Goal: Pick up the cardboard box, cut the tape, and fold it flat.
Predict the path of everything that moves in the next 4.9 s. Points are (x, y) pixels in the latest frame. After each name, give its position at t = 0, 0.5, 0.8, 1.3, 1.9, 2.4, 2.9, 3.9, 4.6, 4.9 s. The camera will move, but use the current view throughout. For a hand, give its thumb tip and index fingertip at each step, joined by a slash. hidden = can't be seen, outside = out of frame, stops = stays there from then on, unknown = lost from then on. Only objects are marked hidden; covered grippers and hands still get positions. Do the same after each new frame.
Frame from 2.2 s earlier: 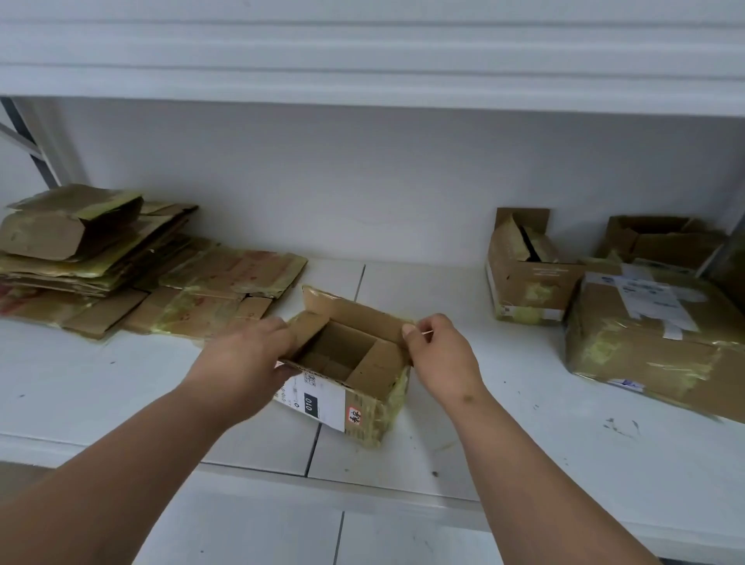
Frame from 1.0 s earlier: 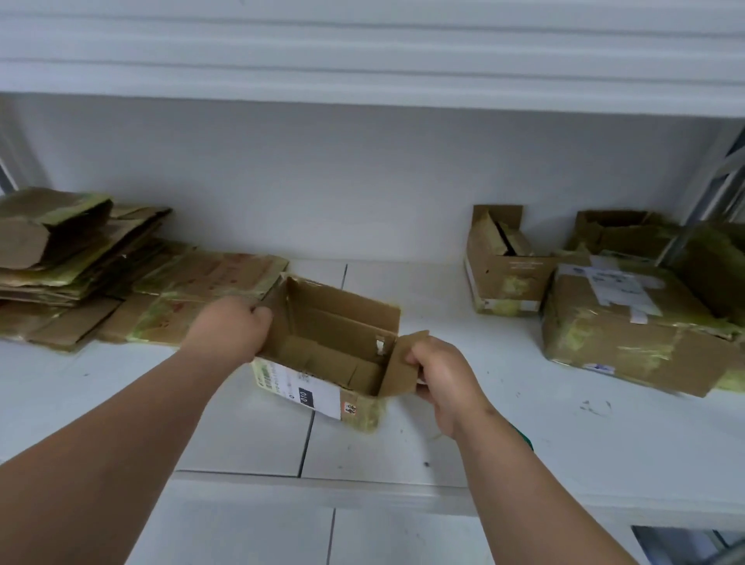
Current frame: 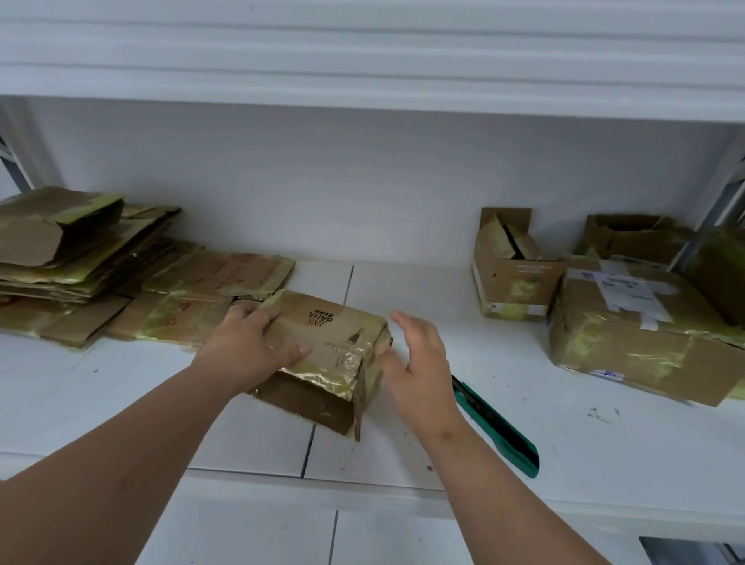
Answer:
small cardboard box with black logo: (320, 359) (309, 387) (308, 382) (316, 377) (328, 365) (324, 366) (335, 371) (366, 358) (371, 364) (364, 370)
left hand: (311, 339)/(279, 304) (330, 362)/(295, 310) (320, 360)/(318, 318) (339, 397)/(322, 318) (337, 355)/(336, 341) (325, 347)/(317, 325) (334, 346)/(336, 335) (351, 351)/(373, 317) (347, 320)/(319, 335) (345, 314)/(314, 342)
right hand: (377, 339)/(383, 313) (357, 386)/(355, 364) (338, 374)/(328, 362) (341, 378)/(372, 330) (355, 389)/(370, 330) (385, 369)/(383, 355) (389, 346)/(411, 321) (433, 342)/(427, 331) (441, 340)/(431, 350) (435, 324)/(421, 340)

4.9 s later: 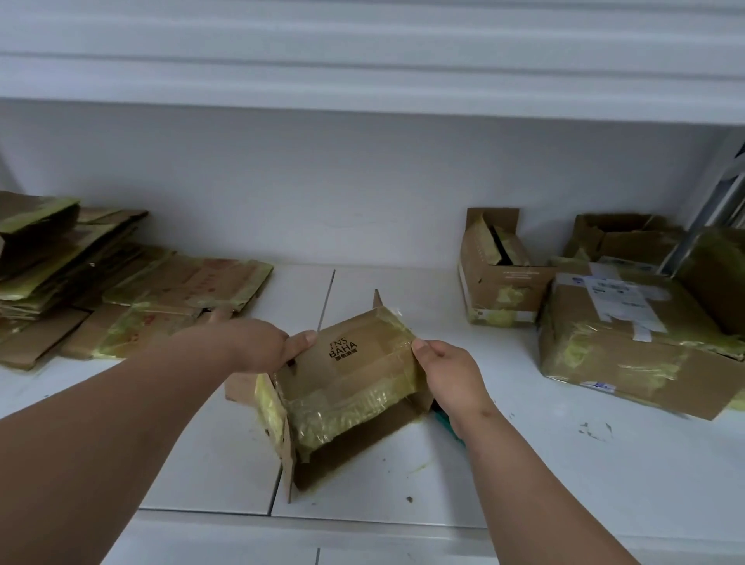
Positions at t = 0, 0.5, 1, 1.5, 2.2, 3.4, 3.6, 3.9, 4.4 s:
small cardboard box with black logo: (340, 390) (339, 383) (334, 411) (324, 398) (321, 396) (293, 390) (266, 383) (220, 379) (192, 324)
left hand: (318, 330)/(287, 359) (298, 343)/(292, 307) (332, 382)/(303, 365) (336, 400)/(309, 357) (295, 394)/(288, 355) (199, 393)/(200, 367) (151, 364)/(150, 332) (58, 337)/(73, 299) (58, 320)/(11, 272)
right hand: (417, 338)/(402, 356) (425, 341)/(410, 346) (424, 379)/(413, 334) (337, 413)/(348, 374) (329, 407)/(341, 368) (317, 416)/(322, 366) (334, 380)/(362, 320) (263, 387)/(290, 343) (218, 346)/(218, 348)

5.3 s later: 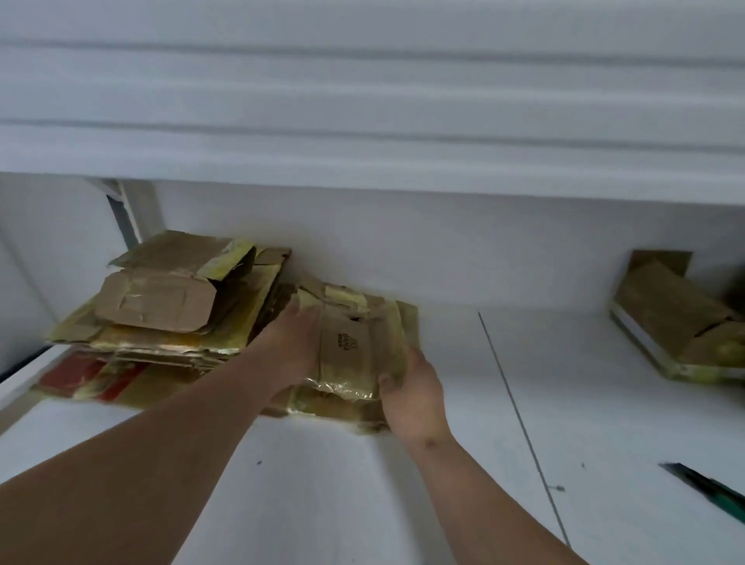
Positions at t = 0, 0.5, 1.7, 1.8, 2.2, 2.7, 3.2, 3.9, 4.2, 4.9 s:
small cardboard box with black logo: (349, 341) (337, 350) (387, 354) stops
cardboard box with white stripe: (678, 320) (678, 320) (678, 320) (678, 320) (678, 320) (671, 316) (637, 331) (551, 371) (533, 415) (549, 418)
green utility knife: (716, 493) (716, 493) (716, 493) (716, 493) (716, 493) (716, 493) (716, 493) (716, 493) (716, 493) (666, 474)
left hand: (316, 338)/(318, 309) (341, 402)/(344, 358) (631, 403)/(652, 381) (671, 416)/(687, 398) (718, 386)/(716, 385) (650, 341)/(658, 333) (639, 363)/(641, 328) (601, 368)/(535, 354) (608, 389)/(517, 350) (660, 442)/(584, 382)
right hand: (388, 372)/(390, 343) (362, 408)/(367, 375) outside/(722, 461) outside outside outside/(737, 314) outside outside (744, 396)/(741, 396) outside/(735, 480)

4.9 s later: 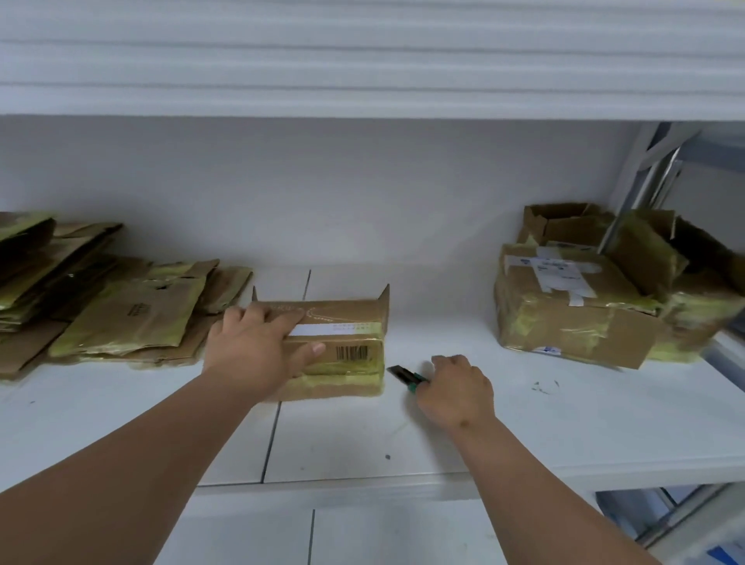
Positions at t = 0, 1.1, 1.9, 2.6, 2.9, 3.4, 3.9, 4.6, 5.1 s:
cardboard box with white stripe: (326, 347) (342, 335) (345, 327) (345, 328) (338, 330) (327, 327) (326, 333) stops
green utility knife: (412, 380) (431, 335) (432, 328) (424, 332) (420, 344) (415, 319) (408, 325) (415, 314) (404, 306)
left hand: (324, 340)/(300, 306) (367, 308)/(349, 293) (374, 295)/(355, 290) (371, 302)/(358, 294) (368, 298)/(349, 296) (352, 279)/(329, 296) (350, 276)/(324, 301) (345, 280)/(320, 304) (346, 281)/(321, 303)
right hand: (426, 380)/(429, 372) (433, 344)/(422, 329) (434, 337)/(424, 324) (433, 352)/(423, 329) (434, 360)/(418, 340) (419, 326)/(406, 302) (416, 332)/(402, 315) (421, 324)/(405, 305) (414, 315)/(400, 304)

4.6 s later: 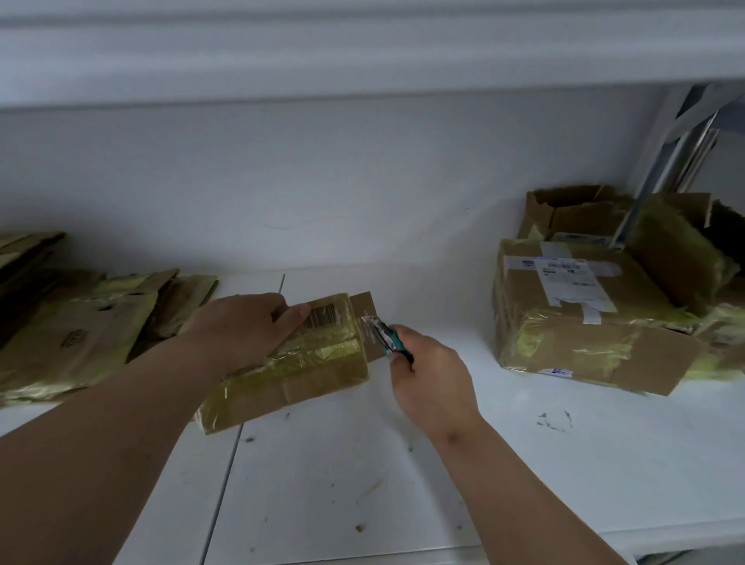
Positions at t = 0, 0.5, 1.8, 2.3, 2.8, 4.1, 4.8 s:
cardboard box with white stripe: (287, 363) (288, 365) (289, 364) (290, 367) (274, 372) (316, 370) (315, 365)
green utility knife: (392, 341) (379, 332) (389, 350) (409, 377) (389, 378) (424, 414) (393, 394)
left hand: (306, 303)/(279, 330) (306, 304)/(279, 330) (308, 301)/(282, 331) (304, 301)/(281, 333) (279, 353)/(275, 318) (360, 398)/(329, 325) (351, 364)/(345, 305)
right hand: (401, 353)/(382, 328) (392, 342)/(376, 326) (394, 359)/(383, 345) (409, 387)/(394, 374) (384, 382)/(381, 376) (414, 386)/(404, 361) (400, 398)/(386, 356)

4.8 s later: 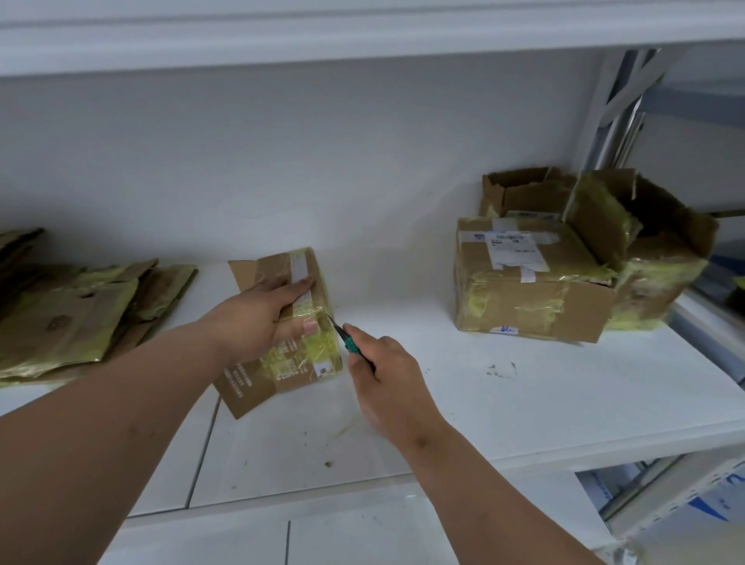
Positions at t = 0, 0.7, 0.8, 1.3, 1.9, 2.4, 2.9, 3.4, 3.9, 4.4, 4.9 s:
cardboard box with white stripe: (285, 328) (286, 319) (287, 318) (282, 314) (281, 315) (276, 315) (262, 323) (267, 339) stops
green utility knife: (354, 347) (348, 327) (346, 326) (343, 320) (343, 333) (346, 360) (356, 390) (353, 393) (350, 389) (326, 388) (311, 392)
left hand: (316, 324)/(311, 276) (317, 307)/(315, 266) (318, 305)/(315, 265) (316, 297)/(314, 259) (315, 298)/(312, 262) (306, 297)/(305, 264) (291, 330)/(296, 304) (274, 336)/(272, 301) (273, 333)/(273, 300) stops
right hand: (359, 349)/(347, 317) (353, 336)/(346, 303) (352, 333)/(343, 300) (349, 327)/(335, 298) (350, 343)/(330, 326) (366, 382)/(353, 387) (352, 365)/(337, 369) (361, 366)/(346, 335) (358, 365)/(344, 332) (338, 353)/(331, 343) (325, 365)/(314, 352)

